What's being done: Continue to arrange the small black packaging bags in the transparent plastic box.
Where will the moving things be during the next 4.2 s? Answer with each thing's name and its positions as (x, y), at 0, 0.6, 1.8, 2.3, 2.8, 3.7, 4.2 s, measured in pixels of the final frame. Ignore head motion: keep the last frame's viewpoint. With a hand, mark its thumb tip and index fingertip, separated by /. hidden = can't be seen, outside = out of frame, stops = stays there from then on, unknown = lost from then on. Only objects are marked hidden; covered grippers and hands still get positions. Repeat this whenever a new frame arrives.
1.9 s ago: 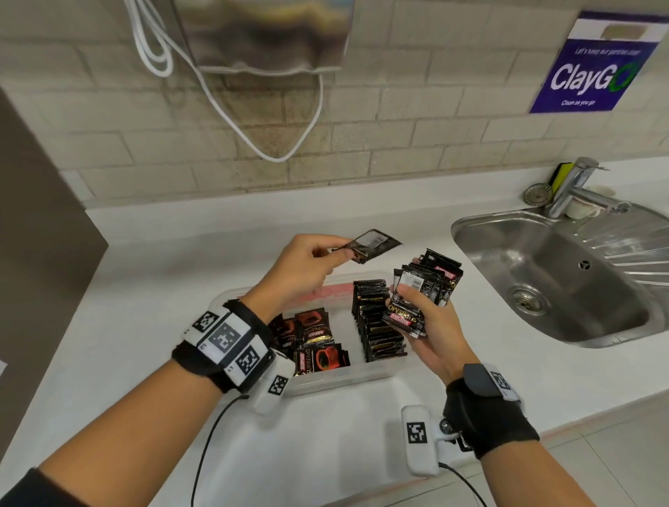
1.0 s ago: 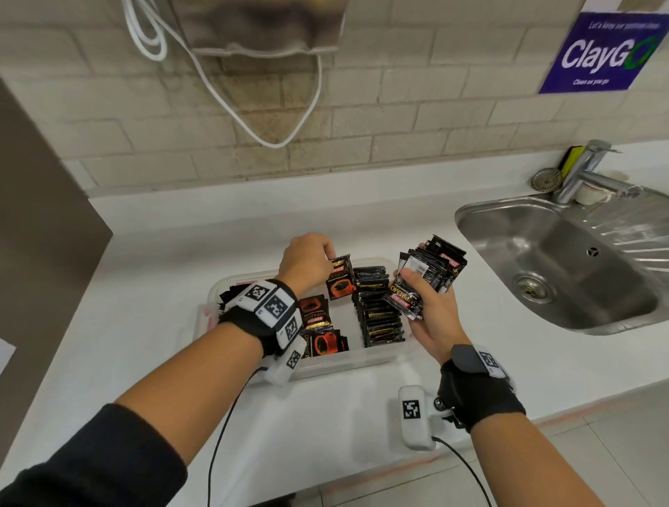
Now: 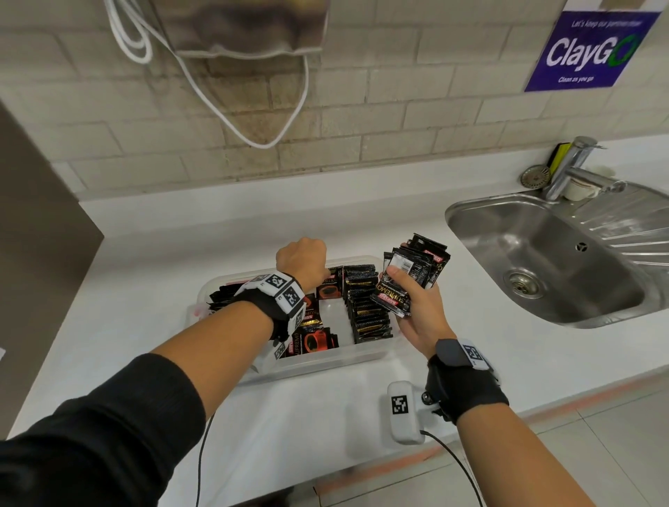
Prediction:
small black coffee sachet: hidden hidden (351, 233) (325, 263) (330, 277) (329, 284) (330, 288)
left hand: (329, 268)/(316, 265) (352, 251)/(343, 262) (334, 235)/(341, 226) (319, 255)/(320, 242) (312, 267)/(326, 265) (327, 276)/(312, 281) (382, 258)/(379, 248)
right hand: (387, 272)/(390, 259) (388, 270)/(392, 258) (404, 258)/(394, 258) stops

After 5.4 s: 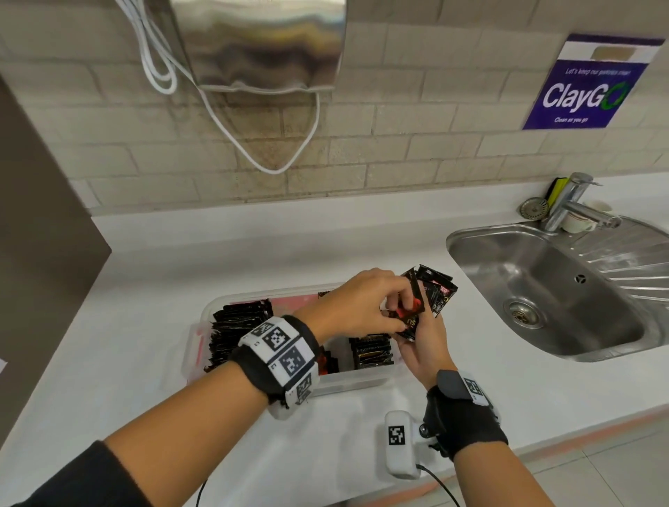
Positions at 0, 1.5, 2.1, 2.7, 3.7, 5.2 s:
stack of small black sachets: (431, 292) (417, 299) (417, 299) (417, 298) (421, 295) (416, 299)
small black coffee sachet: (406, 306) (332, 310) stops
small black coffee sachet: hidden hidden hidden hidden (394, 302) (372, 275)
left hand: (406, 323)/(408, 310) (324, 298)/(330, 296) (325, 295)/(325, 292) (329, 292)/(329, 286) (390, 293)/(397, 287) (354, 274)/(354, 265)
right hand: (415, 287)/(400, 284) (407, 285)/(396, 289) (407, 286)/(396, 288) (407, 286)/(395, 288) (428, 281)/(394, 283) (427, 282)/(387, 287)

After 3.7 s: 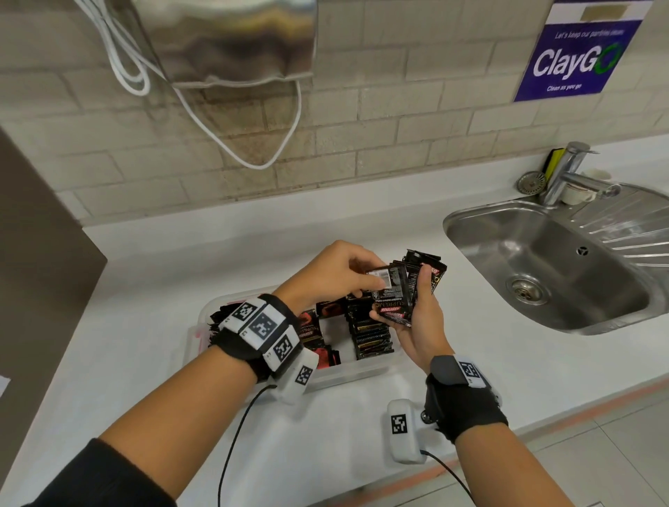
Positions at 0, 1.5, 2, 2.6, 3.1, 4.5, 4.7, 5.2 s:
small black coffee sachet: (389, 290) (364, 265) (328, 296) (331, 302) (331, 305) (329, 307) hidden hidden
small black coffee sachet: hidden hidden hidden hidden hidden (388, 247) (403, 287) (395, 289)
left hand: (384, 282)/(390, 275) (346, 265)/(345, 256) (321, 288)/(322, 282) (319, 296)/(321, 291) (333, 299)/(325, 286) (380, 252)/(377, 247) (392, 313)/(389, 305) (389, 285)/(390, 263)
right hand: (422, 266)/(389, 270) (421, 267)/(382, 275) (420, 266)/(386, 277) (420, 267)/(385, 276) (418, 267)/(385, 277) (416, 268)/(383, 279) (415, 270)/(387, 273) (407, 270)/(381, 283)

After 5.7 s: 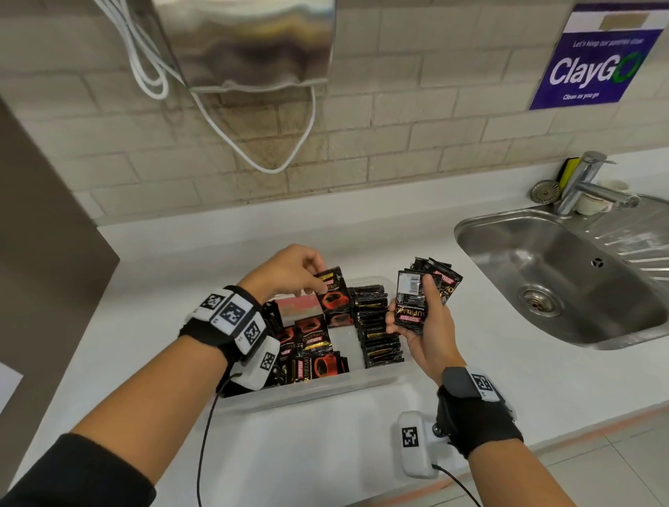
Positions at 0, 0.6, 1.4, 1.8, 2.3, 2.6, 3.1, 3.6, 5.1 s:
stack of small black sachets: (424, 292) (426, 293) (424, 292) (428, 287) (424, 294) (436, 280) (435, 282) (424, 292) (428, 285)
small black coffee sachet: (332, 290) (341, 313) (338, 321) hidden hidden hidden hidden hidden hidden
small black coffee sachet: hidden hidden (409, 298) (404, 299) (406, 258) (420, 316) (411, 310) (349, 291) (341, 326)
left hand: (325, 291)/(324, 278) (342, 309)/(334, 294) (400, 282)/(392, 266) (401, 293)/(399, 265) (400, 267)/(407, 255) (421, 341)/(424, 315) (399, 305)/(403, 281) (339, 285)/(342, 274) (399, 287)/(393, 268)
right hand: (424, 277)/(397, 287) (427, 279)/(396, 289) (421, 284)/(395, 288) (418, 281)/(393, 286) (422, 279)/(397, 284) (426, 280)/(403, 282) (422, 280)/(391, 290) (422, 279)/(396, 288) (403, 289)/(390, 293)

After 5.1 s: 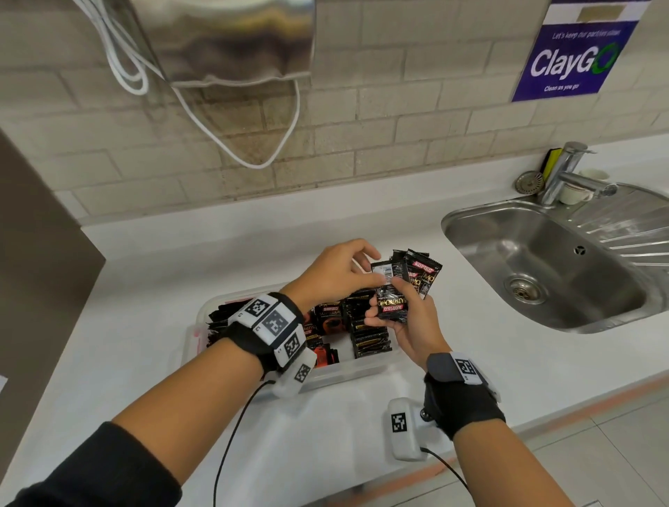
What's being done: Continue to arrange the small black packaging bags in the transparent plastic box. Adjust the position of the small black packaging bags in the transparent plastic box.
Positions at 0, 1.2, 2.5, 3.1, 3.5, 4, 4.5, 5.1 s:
small black coffee sachet: (389, 287) (380, 294) (330, 313) (332, 318) (331, 322) hidden hidden hidden
small black coffee sachet: hidden hidden hidden (405, 293) (401, 292) (391, 288) (364, 275) (330, 298)
left hand: (385, 278)/(380, 260) (397, 312)/(392, 299) (323, 302)/(325, 294) (341, 294)/(331, 284) (398, 275)/(392, 256) (385, 278)/(383, 261) (339, 261)/(358, 264) (333, 291)/(327, 293)
right hand: (390, 280)/(378, 285) (397, 273)/(385, 272) (388, 278)/(383, 277) (422, 267)/(382, 278) (423, 266)/(379, 278) (411, 268)/(376, 277) stops

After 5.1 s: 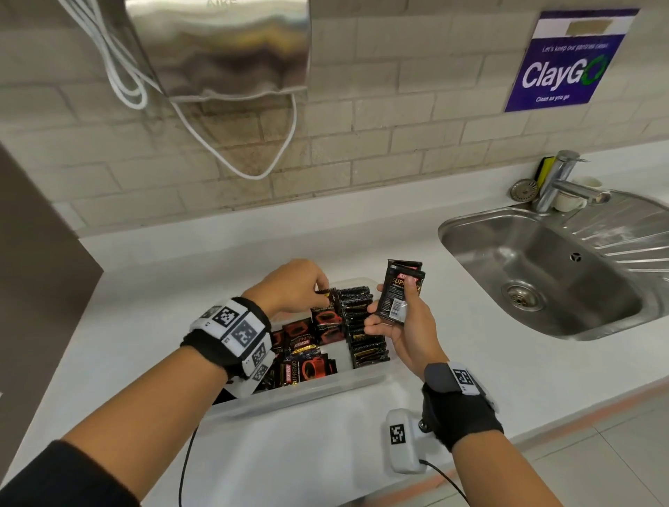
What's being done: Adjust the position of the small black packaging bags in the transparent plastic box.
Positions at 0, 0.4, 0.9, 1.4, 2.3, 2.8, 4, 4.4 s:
small black coffee sachet: (327, 308) (330, 324) (332, 332) (333, 340) (333, 340) (333, 340) hidden hidden
small black coffee sachet: hidden hidden hidden (394, 298) (339, 294) (335, 304) (335, 338) (335, 343)
left hand: (331, 301)/(325, 303) (331, 311)/(330, 302) (328, 318)/(324, 300) (385, 279)/(377, 262) (331, 270)/(344, 274) (324, 289)/(328, 287) (348, 310)/(342, 299) (349, 292)/(394, 270)
right hand: (408, 278)/(376, 289) (409, 279)/(377, 289) (408, 278)/(378, 289) (397, 279)/(374, 290) (399, 281)/(373, 293) (399, 281)/(373, 295) (396, 283)/(374, 299) (386, 285)/(374, 287)

